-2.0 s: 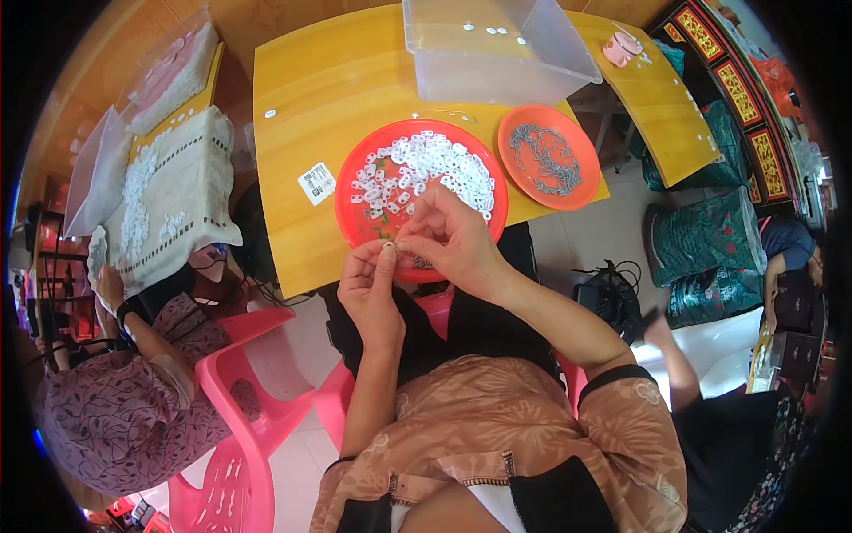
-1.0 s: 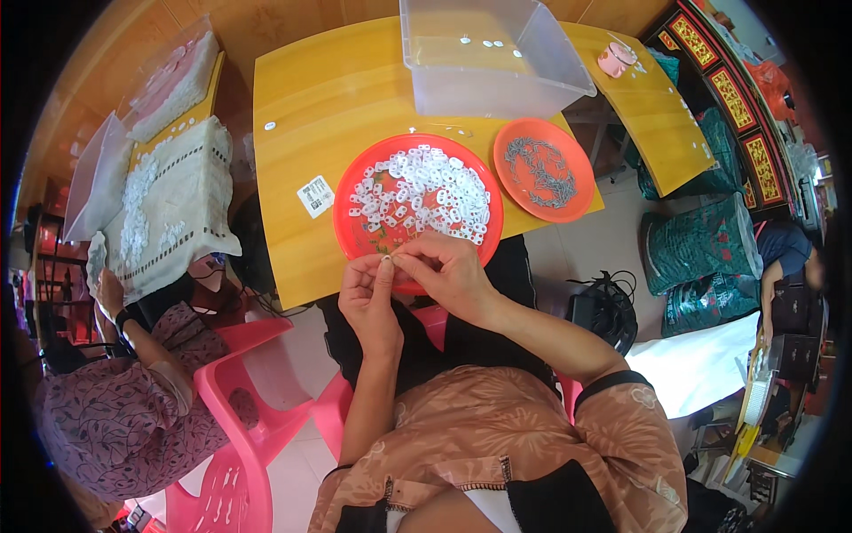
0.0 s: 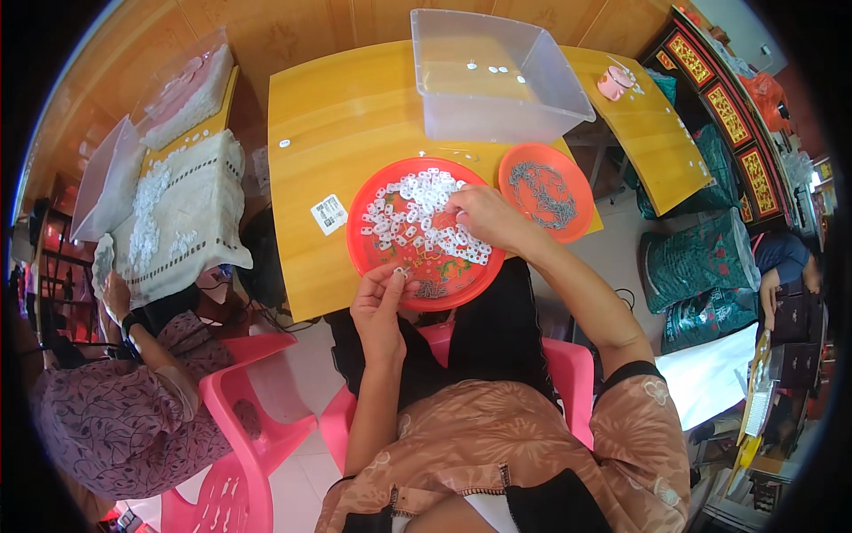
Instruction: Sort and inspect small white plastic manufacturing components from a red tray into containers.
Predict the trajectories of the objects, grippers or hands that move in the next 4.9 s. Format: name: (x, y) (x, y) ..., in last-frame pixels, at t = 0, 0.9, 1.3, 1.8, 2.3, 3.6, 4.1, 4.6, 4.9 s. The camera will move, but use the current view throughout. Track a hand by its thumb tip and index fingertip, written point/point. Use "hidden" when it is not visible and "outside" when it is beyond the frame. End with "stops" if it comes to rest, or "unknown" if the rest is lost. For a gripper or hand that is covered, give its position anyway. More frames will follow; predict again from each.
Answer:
white oval plastic plate with holes: hidden (410, 266) (411, 265) (409, 265) (409, 275) (406, 284) (405, 294) (402, 291) (405, 282)
left hand: (400, 275)/(398, 265) (402, 276)/(401, 271) (403, 278)/(400, 273) (404, 276)/(403, 274) (409, 283)/(401, 266) (397, 287)/(410, 265) (395, 296)/(416, 270) (391, 290)/(410, 270) (398, 287)/(411, 263)
right hand: (464, 216)/(461, 216) (424, 260)/(418, 251) (426, 258)/(418, 251) (420, 266)/(416, 256) (425, 271)/(420, 258) (417, 302)/(424, 292) (415, 305)/(425, 295) (411, 304)/(418, 291) (419, 286)/(417, 290)

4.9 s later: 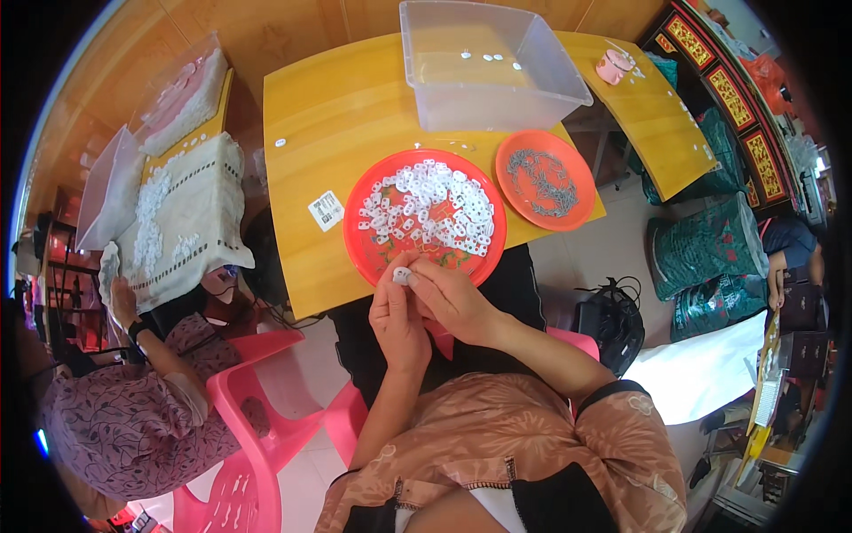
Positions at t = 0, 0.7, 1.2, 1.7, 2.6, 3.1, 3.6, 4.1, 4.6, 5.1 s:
white oval plastic plate with holes: (402, 276) (406, 277) (401, 281) (399, 280) (461, 118) (504, 58) stops
left hand: (394, 281)/(407, 256) (401, 281)/(415, 255) (396, 284)/(411, 259) (395, 285)/(406, 260) (378, 272)/(381, 244) (385, 266)/(388, 244) (423, 276)/(415, 249) (407, 274)/(403, 258) (401, 271)/(398, 256) (400, 271)/(397, 257)
right hand: (415, 280)/(414, 283) (420, 276)/(434, 304) (429, 275)/(417, 297) (425, 274)/(412, 296) (489, 133)/(470, 147) (459, 219)/(462, 211) (443, 253)/(447, 248) (459, 266)/(458, 260) (471, 243)/(472, 240) (464, 269)/(465, 259)

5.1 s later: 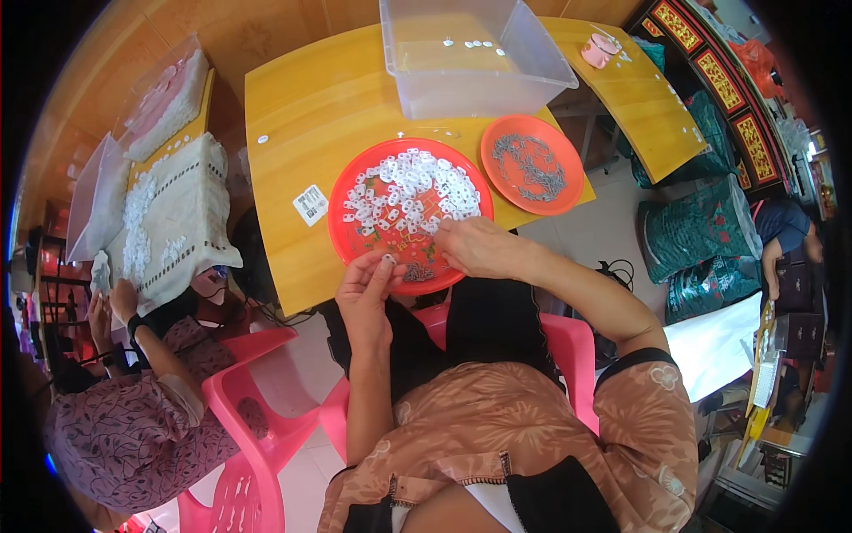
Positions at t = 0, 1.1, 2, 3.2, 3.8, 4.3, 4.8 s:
left hand: (388, 262)/(385, 248) (402, 266)/(394, 251) (405, 270)/(397, 252) (399, 267)/(395, 259) (394, 262)/(390, 253) stops
right hand: (453, 258)/(454, 248) (424, 269)/(427, 255) (422, 267)/(428, 259) (420, 265)/(416, 255) (451, 201)/(450, 197) (441, 184)/(426, 176) (433, 201)/(435, 193)

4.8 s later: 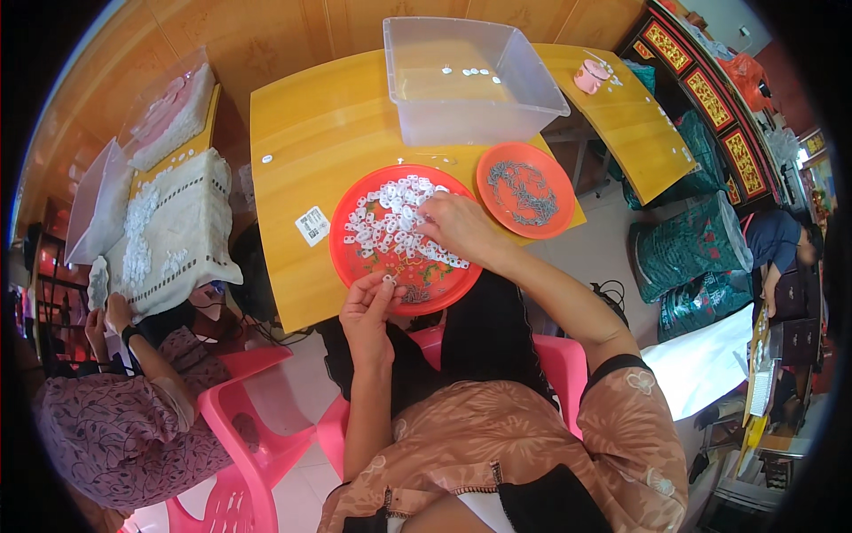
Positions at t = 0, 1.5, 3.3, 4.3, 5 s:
right hand: (430, 225)/(432, 218) (408, 289)/(393, 278) (411, 276)/(395, 268) (413, 278)/(400, 268) (410, 284)/(397, 278)

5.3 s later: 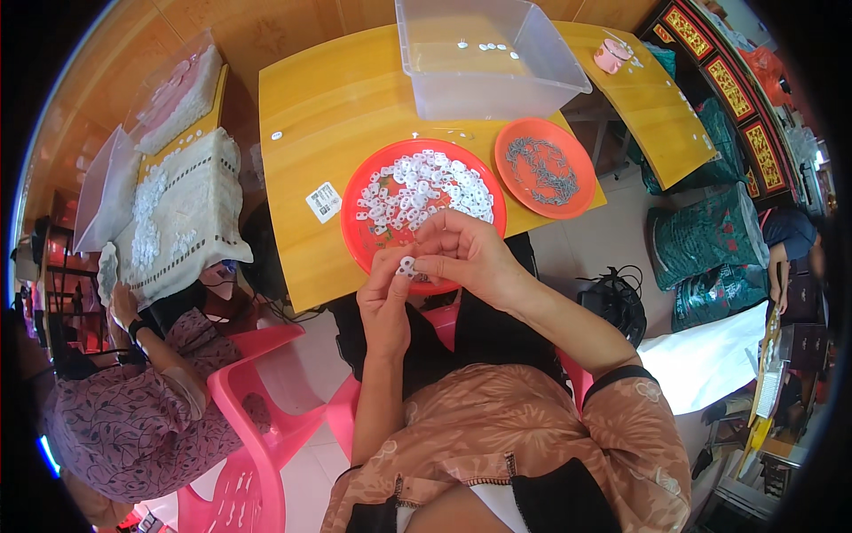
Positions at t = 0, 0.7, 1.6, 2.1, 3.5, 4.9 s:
white oval plastic plate with holes: (407, 266) (403, 270) (398, 273) (395, 277) (393, 280) (469, 47)
left hand: (411, 271)/(412, 251) (405, 275)/(413, 255) (391, 276)/(405, 249) (384, 278)/(399, 252) (381, 285)/(397, 255) (380, 253)/(384, 236)
right hand: (422, 263)/(418, 242) (416, 264)/(419, 283) (409, 287)/(424, 277) (405, 291)/(420, 280) (408, 292)/(412, 281) (452, 208)/(456, 206)

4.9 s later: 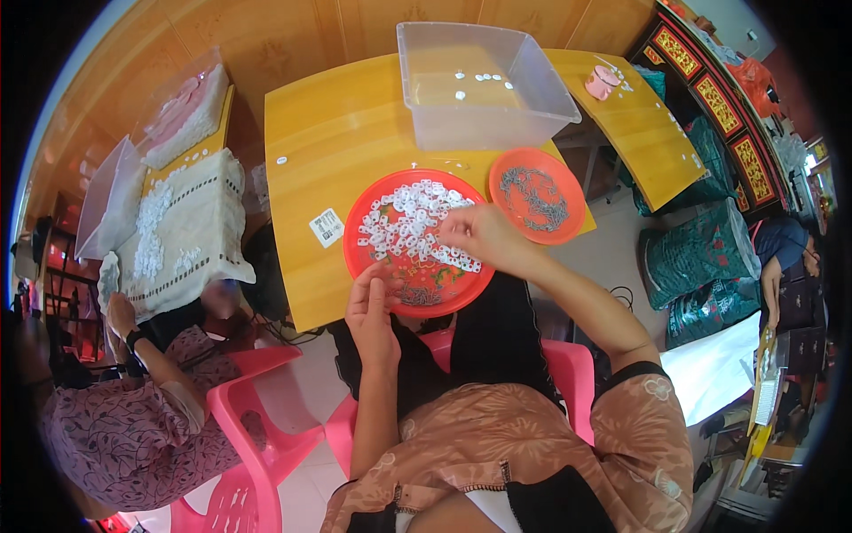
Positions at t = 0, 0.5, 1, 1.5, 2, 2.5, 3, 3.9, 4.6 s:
left hand: (379, 279)/(383, 263) (382, 281)/(384, 267) (406, 284)/(407, 273) (391, 284)/(395, 279) (397, 285)/(405, 290) (391, 284)/(402, 294) (396, 291)/(398, 292) (402, 290)/(409, 302) (414, 284)/(416, 277)
right hand: (448, 236)/(451, 234) (442, 266)/(443, 259) (426, 284)/(432, 272) (418, 284)/(418, 280) (423, 286)/(418, 277) (429, 285)/(431, 281) (415, 289)/(413, 298) (421, 294)/(423, 290) (433, 274)/(428, 284)

